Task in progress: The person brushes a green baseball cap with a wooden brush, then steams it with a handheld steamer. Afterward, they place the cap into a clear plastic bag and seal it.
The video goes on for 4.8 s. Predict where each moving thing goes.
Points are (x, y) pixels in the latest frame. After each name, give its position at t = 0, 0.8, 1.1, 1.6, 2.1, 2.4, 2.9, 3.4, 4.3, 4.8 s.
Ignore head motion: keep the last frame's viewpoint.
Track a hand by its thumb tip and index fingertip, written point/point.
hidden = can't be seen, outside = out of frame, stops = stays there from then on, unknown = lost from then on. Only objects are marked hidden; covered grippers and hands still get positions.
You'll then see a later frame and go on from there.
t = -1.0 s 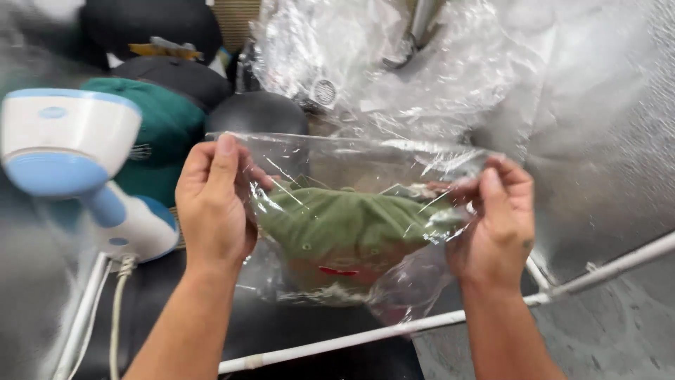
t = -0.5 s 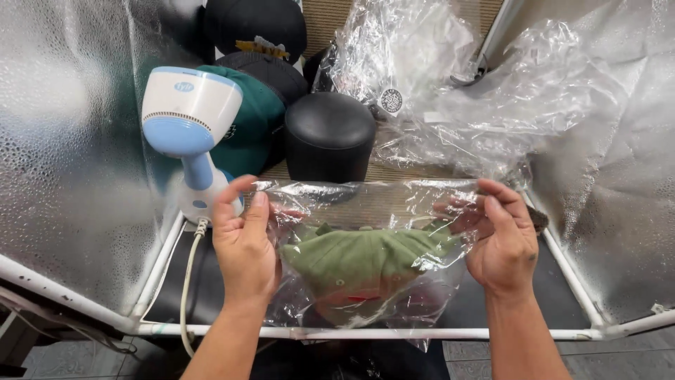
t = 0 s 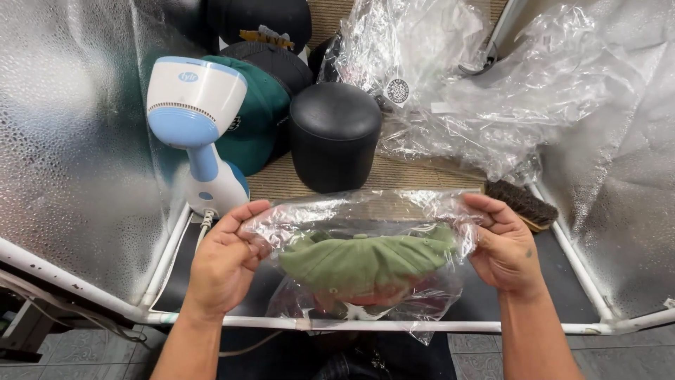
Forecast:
green baseball cap in clear plastic bag: (365, 269) (360, 250) (367, 225) (359, 231) (346, 243) (341, 248) (342, 241) (363, 243) (362, 239) (356, 241)
left hand: (257, 249)/(261, 206) (299, 223)/(292, 210) (298, 189)/(291, 181) (297, 268)/(288, 256) (285, 279)/(279, 267) (273, 291)/(268, 272) (265, 238)/(247, 222) (392, 177)/(399, 181) (368, 157)/(359, 163) (334, 217)/(293, 195)
right hand: (471, 232)/(473, 200) (427, 240)/(444, 188) (420, 202)/(437, 177) (429, 226)/(429, 204) (280, 189)/(275, 195) (284, 178)/(285, 187) (368, 161)/(370, 159) (428, 257)/(436, 251) (440, 230)/(439, 223) (367, 220)/(387, 184)

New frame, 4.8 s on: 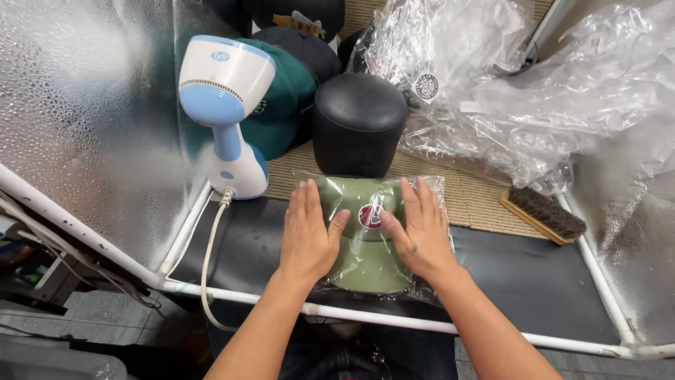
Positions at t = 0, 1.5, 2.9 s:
green baseball cap in clear plastic bag: (367, 233) outside outside
right hand: (380, 213)/(403, 179) outside outside

